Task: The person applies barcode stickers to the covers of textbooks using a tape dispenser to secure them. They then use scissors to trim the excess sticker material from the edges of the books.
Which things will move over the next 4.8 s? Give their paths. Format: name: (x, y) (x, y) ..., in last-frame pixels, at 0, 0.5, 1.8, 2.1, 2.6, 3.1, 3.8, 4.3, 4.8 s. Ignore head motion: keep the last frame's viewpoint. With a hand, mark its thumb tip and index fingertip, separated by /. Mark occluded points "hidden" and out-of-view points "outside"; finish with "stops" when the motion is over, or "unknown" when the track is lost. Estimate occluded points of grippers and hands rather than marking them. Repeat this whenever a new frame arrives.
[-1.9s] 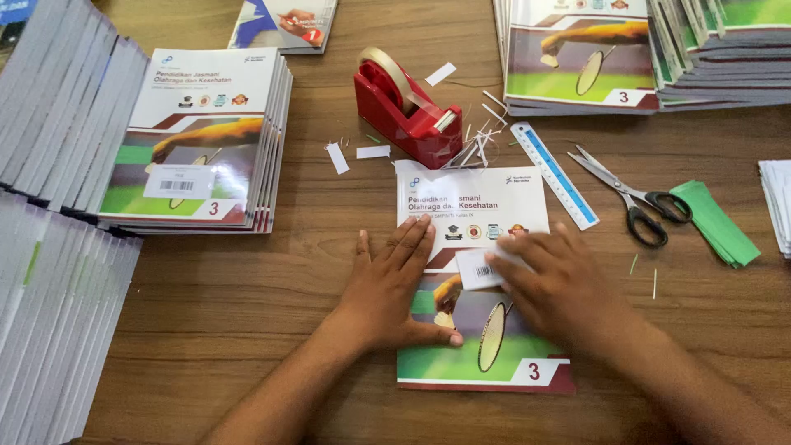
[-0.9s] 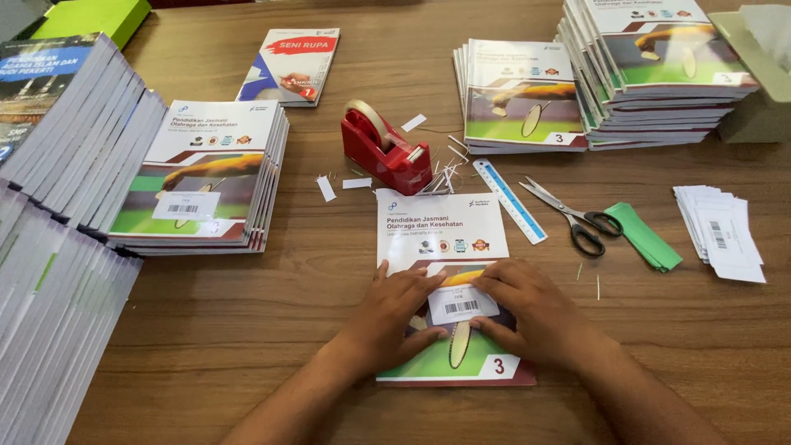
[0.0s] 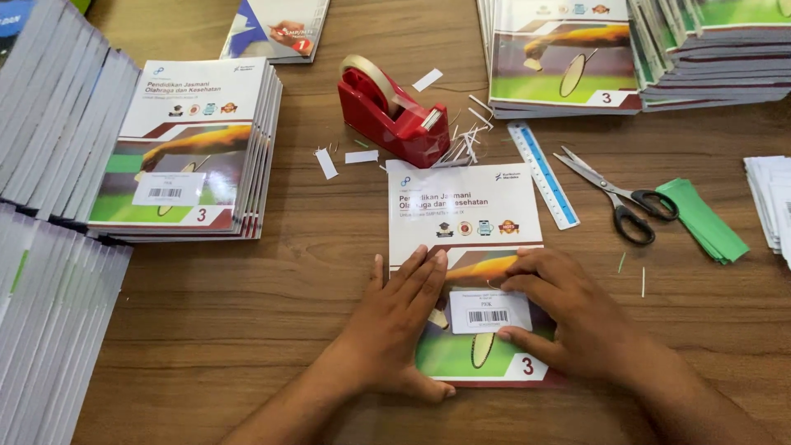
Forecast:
white barcode sticker: (489, 311) (484, 314) (483, 323) (479, 328) (481, 330) (479, 330) (477, 328) (466, 301) (466, 301)
red tape dispenser: (392, 115) (392, 115) (392, 115) (392, 115) (392, 115) (392, 115) (392, 115) (392, 115) (379, 94)
left hand: (451, 392)/(446, 259) (469, 387)/(468, 328) (430, 398)/(436, 286) (459, 378)/(453, 312) (455, 367)/(450, 317) (450, 388)/(447, 292) (424, 335)/(414, 262) (383, 222)/(361, 185) (421, 131)/(395, 122)
right hand: (506, 335)/(503, 292) (511, 339)/(492, 315) (507, 362)/(502, 311) (507, 365)/(496, 314) (508, 368)/(499, 314) (507, 366)/(498, 314) (513, 359)/(506, 296) (542, 267)/(541, 236) (455, 142)/(459, 133)

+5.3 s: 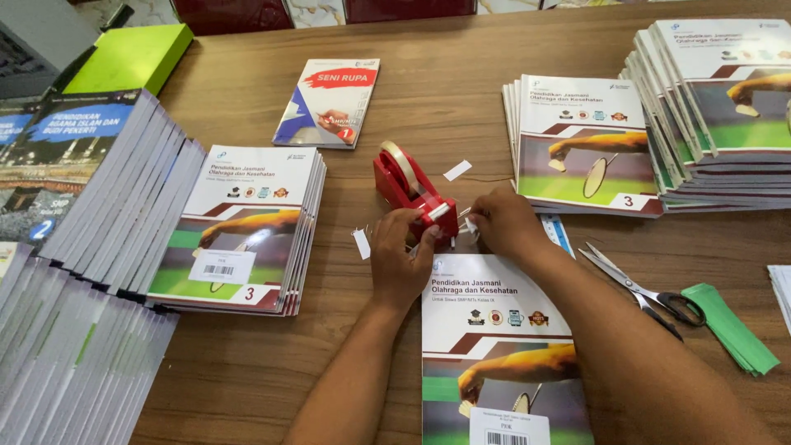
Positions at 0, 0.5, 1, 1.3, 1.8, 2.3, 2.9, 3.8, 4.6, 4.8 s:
red tape dispenser: (414, 192) (410, 192) (407, 191) (404, 189) (408, 189) (411, 188) (412, 187) (416, 189) (444, 191) (444, 191)
clear tape strip: hidden hidden hidden hidden (451, 231) (458, 231) (462, 241) (464, 245) (472, 247) (472, 249)
left hand: (437, 228)/(425, 216) (430, 227)/(419, 215) (432, 226)/(419, 215) (428, 224)/(417, 212) (430, 225)/(431, 204) (430, 224)/(435, 205) (430, 223)/(442, 205) (450, 216)/(460, 204) (503, 324)/(505, 324) (488, 304)/(498, 311)
right hand: (475, 222)/(476, 218) (497, 187)/(489, 187) (435, 201)/(429, 172) (438, 197)/(438, 173) (474, 254)/(472, 233) (474, 245)/(472, 228) (484, 265)/(479, 247) (481, 273)/(478, 263) (491, 271)/(487, 259) (490, 266)/(483, 263)

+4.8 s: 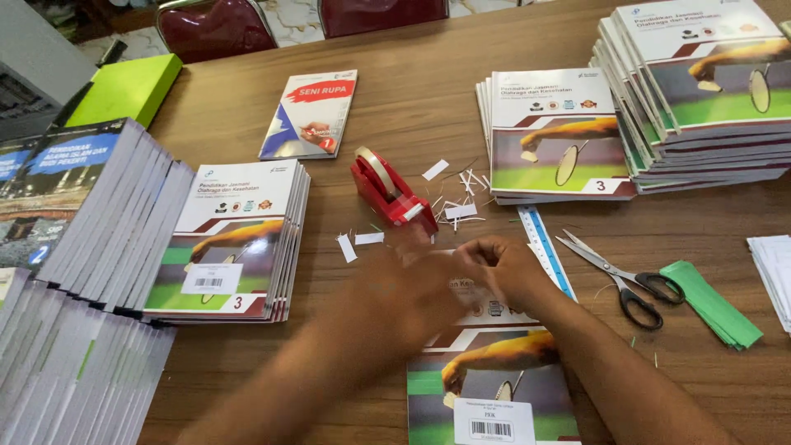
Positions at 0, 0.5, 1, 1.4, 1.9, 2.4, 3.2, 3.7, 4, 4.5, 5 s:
white barcode sticker: (493, 423) (493, 423) (493, 423) (493, 423) (493, 423) (493, 423) outside stops
red tape dispenser: (393, 197) (396, 200) (389, 203) (393, 247) stops
clear tape strip: (446, 248) (446, 251) (456, 253) (483, 356) outside outside (523, 426) (515, 444) outside outside outside
left hand: (449, 299)/(458, 305) (417, 227)/(432, 216) (435, 222)/(442, 223) (437, 357)/(449, 349) outside outside outside/(477, 419) outside outside outside outside
right hand: (463, 264)/(458, 261) (464, 275)/(459, 268) (486, 285)/(478, 274) (522, 372)/(520, 367) outside outside outside/(586, 435) outside outside outside outside

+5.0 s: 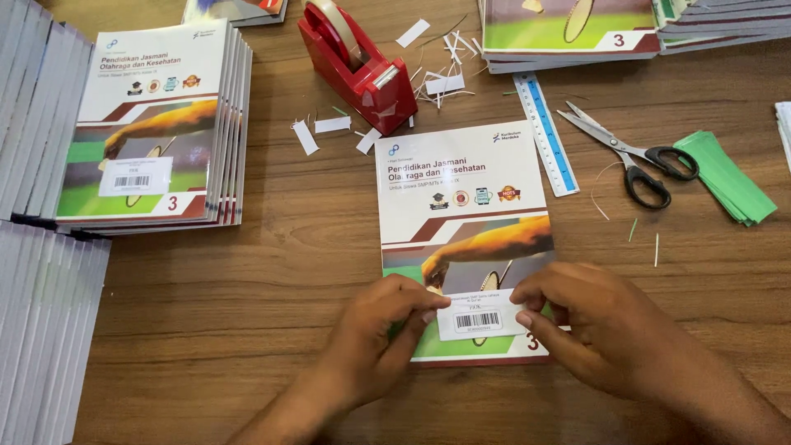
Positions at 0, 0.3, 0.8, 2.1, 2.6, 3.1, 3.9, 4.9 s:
left hand: (430, 317)/(446, 309) (431, 304)/(437, 301) (434, 299)/(438, 296) (434, 295)/(426, 267) (435, 292)/(426, 273) (432, 292)/(427, 273) (430, 293)/(424, 274) (432, 297)/(423, 281)
right hand: (527, 321)/(522, 307) (525, 309)/(520, 302) (533, 307)/(519, 303) (526, 307)/(518, 290) (522, 310)/(516, 291) (519, 309)/(513, 284) stops

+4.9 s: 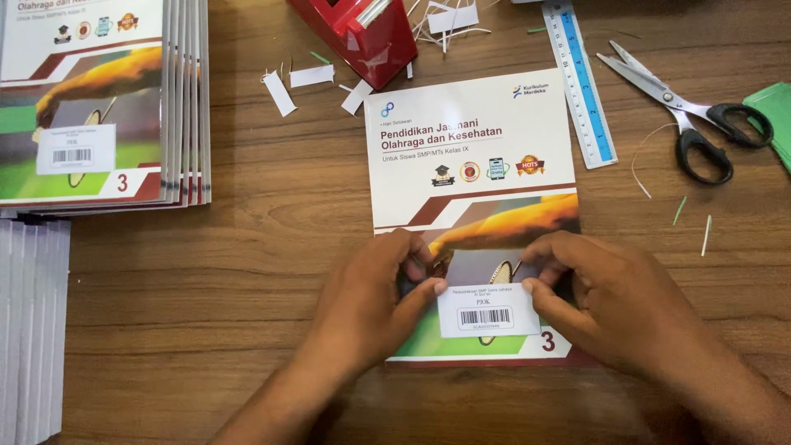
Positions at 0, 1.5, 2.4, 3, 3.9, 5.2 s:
white barcode sticker: (488, 310) (489, 307) (486, 307) (484, 286) stops
red tape dispenser: (362, 30) (362, 30) (362, 30) (362, 30) (362, 30) outside
clear tape strip: (484, 286) (496, 280) (496, 282) (481, 268) stops
left hand: (433, 288)/(422, 269) (504, 281)/(535, 204) (552, 284)/(534, 198) (428, 289)/(417, 204) (288, 26)/(270, 2) (348, 25)/outside
right hand: (537, 295)/(527, 266) (557, 252)/(547, 241) (555, 250)/(547, 246) (549, 259)/(550, 243) (546, 269)/(527, 276) (366, 10)/outside

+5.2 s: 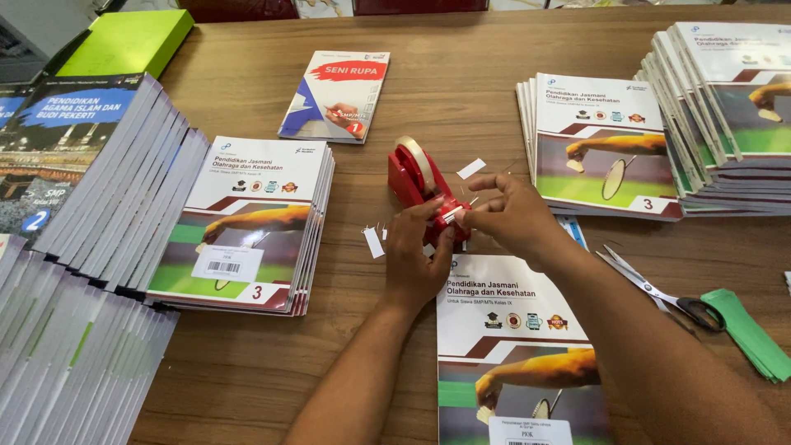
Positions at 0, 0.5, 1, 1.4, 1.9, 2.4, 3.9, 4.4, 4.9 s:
clear tape strip: hidden hidden hidden (478, 235) (489, 248) (480, 252) (476, 240) stops
left hand: (452, 228)/(445, 202) (451, 230)/(456, 213) (452, 228)/(453, 209) (453, 227)/(449, 204) (457, 226)/(463, 212) (445, 228)/(449, 204) (455, 206)/(410, 135) stops
right hand: (463, 220)/(475, 188) (461, 220)/(469, 192) (465, 222)/(469, 195) (501, 254)/(492, 220) (513, 281)/(506, 268) (506, 283)/(498, 278) (507, 259)/(492, 260) (502, 246)/(491, 268) (492, 262)/(489, 270)

